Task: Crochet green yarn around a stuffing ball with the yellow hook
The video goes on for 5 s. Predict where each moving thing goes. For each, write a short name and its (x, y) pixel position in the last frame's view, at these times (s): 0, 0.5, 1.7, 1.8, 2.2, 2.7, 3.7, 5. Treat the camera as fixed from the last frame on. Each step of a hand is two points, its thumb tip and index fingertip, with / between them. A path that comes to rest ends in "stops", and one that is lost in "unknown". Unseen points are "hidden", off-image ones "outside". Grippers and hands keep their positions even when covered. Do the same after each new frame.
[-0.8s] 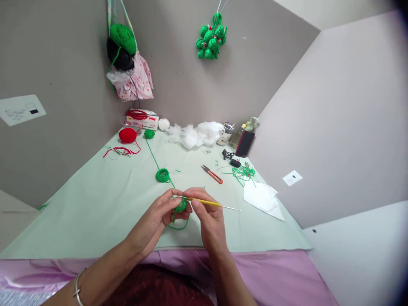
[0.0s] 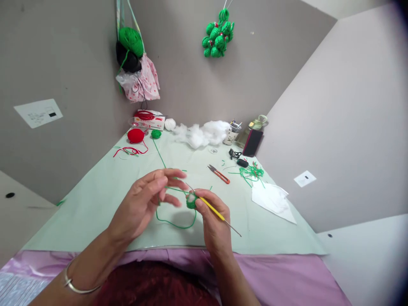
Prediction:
yellow crochet hook: (213, 209) (217, 208) (223, 217) (227, 212) (228, 210) (224, 208) (231, 196) (236, 240)
green crochet piece with stuffing: (191, 201) (193, 197) (194, 201) (194, 201) (195, 202) (194, 203) (195, 209) (194, 207)
left hand: (168, 174)/(160, 198) (183, 201)/(183, 211) (197, 207)/(191, 175) (196, 206)/(190, 175) (196, 206)/(190, 172) (196, 210)/(188, 171) (192, 215)/(199, 201) (195, 214)/(196, 186)
right hand: (197, 199)/(196, 194) (199, 195)/(199, 194) (203, 200)/(202, 199) (209, 200)/(204, 200) (212, 199)/(208, 199) (211, 204)/(208, 199) (222, 198)/(215, 199) (210, 218)/(202, 212)

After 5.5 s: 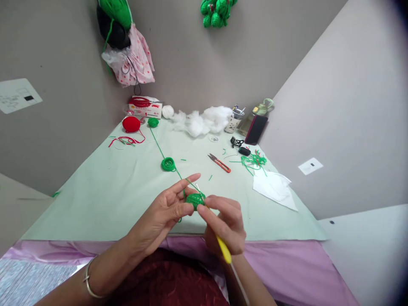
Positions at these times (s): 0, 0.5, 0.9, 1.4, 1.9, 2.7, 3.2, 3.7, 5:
yellow crochet hook: (240, 219) (244, 208) (235, 195) (231, 213) (244, 208) (237, 195) (240, 195) (237, 198) (240, 228)
green crochet piece with stuffing: (194, 201) (189, 202) (188, 208) (193, 204) (191, 201) (195, 206) (193, 208) (192, 209) (192, 203)
left hand: (196, 204)/(198, 175) (191, 208)/(196, 170) (189, 215)/(201, 181) (193, 210)/(198, 178) (189, 201)/(198, 179) (197, 213)/(205, 184) (193, 214)/(204, 187) (193, 215)/(205, 191) (195, 208)/(199, 181)

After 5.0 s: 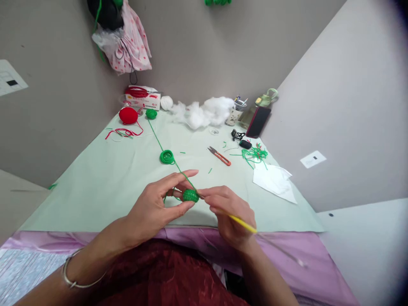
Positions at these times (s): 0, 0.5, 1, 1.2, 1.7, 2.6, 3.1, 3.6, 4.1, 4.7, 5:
yellow crochet hook: (239, 221) (213, 244) (241, 204) (235, 193) (229, 218) (235, 191) (233, 200) (237, 190) (233, 194) (208, 239) (229, 236)
green crochet piece with stuffing: (190, 196) (195, 198) (185, 201) (186, 202) (194, 200) (191, 202) (195, 200) (191, 202) (188, 202) (189, 198) (193, 205)
left hand: (193, 200)/(198, 173) (198, 200)/(197, 173) (187, 207)/(198, 179) (187, 208)/(199, 182) (197, 199)/(199, 176) (190, 200)/(201, 185) (196, 204)/(200, 180) (197, 208)/(202, 183) (189, 206)/(200, 185) (195, 200)/(197, 182) (194, 201)/(199, 182)
right hand: (213, 205)/(202, 205) (201, 210)/(192, 209) (220, 202)/(211, 201) (221, 193)/(213, 196) (205, 198)/(199, 193) (223, 191)/(217, 193) (213, 195)/(203, 194) (220, 193)/(211, 196) (212, 197)/(202, 205) (199, 210)/(187, 208) (205, 212)/(197, 206)

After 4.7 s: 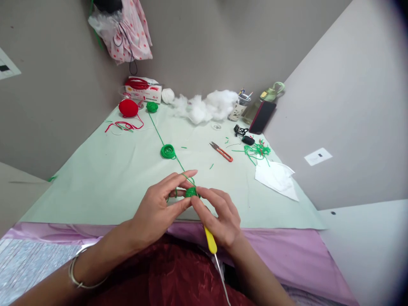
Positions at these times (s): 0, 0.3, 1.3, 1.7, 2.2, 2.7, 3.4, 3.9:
yellow crochet hook: (209, 235) (232, 232) (235, 209) (240, 189) (237, 192) (238, 187) (210, 240) (241, 203)
green crochet piece with stuffing: (191, 193) (195, 200) (198, 199) (196, 206) (196, 203) (192, 203) (196, 198) (188, 202)
left hand: (196, 195)/(199, 177) (196, 196)/(201, 177) (195, 198)/(202, 178) (195, 203)/(204, 184) (203, 212)/(205, 179) (199, 211)/(206, 181) (197, 194)/(202, 178) (196, 208)/(200, 175)
right hand: (200, 205)/(189, 203) (207, 207)/(199, 202) (211, 199)/(204, 194) (226, 191)/(217, 195) (217, 194)/(209, 196) (220, 194)/(209, 197) (201, 207)/(190, 206) (217, 200)/(209, 199)

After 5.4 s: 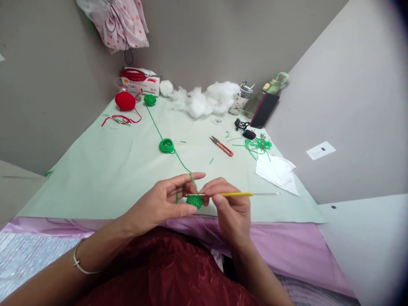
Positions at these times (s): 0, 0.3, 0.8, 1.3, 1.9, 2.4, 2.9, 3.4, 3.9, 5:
yellow crochet hook: (234, 194) (233, 192) (234, 185) (236, 181) (237, 204) (215, 246) (246, 206) (234, 196) (233, 196) (214, 222)
green crochet piece with stuffing: (194, 201) (194, 197) (193, 194) (193, 195) (191, 196) (198, 200) (190, 199) (194, 193) stops
left hand: (198, 207)/(203, 175) (201, 209)/(202, 170) (202, 202)/(200, 165) (201, 202)/(197, 163) (195, 201)/(196, 165) (200, 201)/(202, 174) (198, 204)/(197, 165) (198, 201)/(194, 164) (199, 198)/(196, 167) (199, 191)/(192, 162)
right hand: (217, 193)/(209, 194) (212, 191)/(204, 191) (217, 185)/(210, 187) (221, 183)/(214, 186) (211, 201)/(200, 200) (202, 211)/(191, 212) (220, 199)/(212, 197) (211, 191)/(203, 190) (211, 191)/(202, 191) (200, 195)/(195, 188)

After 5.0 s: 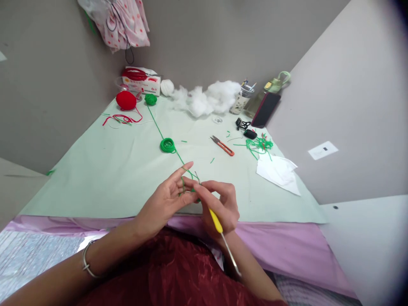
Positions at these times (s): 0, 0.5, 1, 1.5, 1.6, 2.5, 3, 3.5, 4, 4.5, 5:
yellow crochet hook: (215, 221) (242, 185) (226, 182) (213, 177) (217, 176) (210, 170) (213, 177) stops
green crochet piece with stuffing: (194, 192) (192, 192) (192, 189) (189, 190) (191, 187) (187, 179) (185, 178) (185, 178) (185, 177) (186, 181) (187, 181)
left hand: (200, 190)/(193, 161) (193, 185)/(198, 165) (198, 195)/(198, 160) (192, 194)/(199, 167) (191, 190)/(196, 161) (195, 184)/(196, 165) (194, 181)/(194, 168) (192, 181)/(194, 171) (193, 180)/(190, 176) stops
right hand: (201, 194)/(197, 187) (224, 182)/(218, 182) (210, 184)/(203, 188) (195, 186)/(195, 190) (198, 184)/(198, 190) (194, 178)/(195, 184) (194, 175)/(196, 184) (190, 176)/(194, 185) (191, 175)/(196, 183) stops

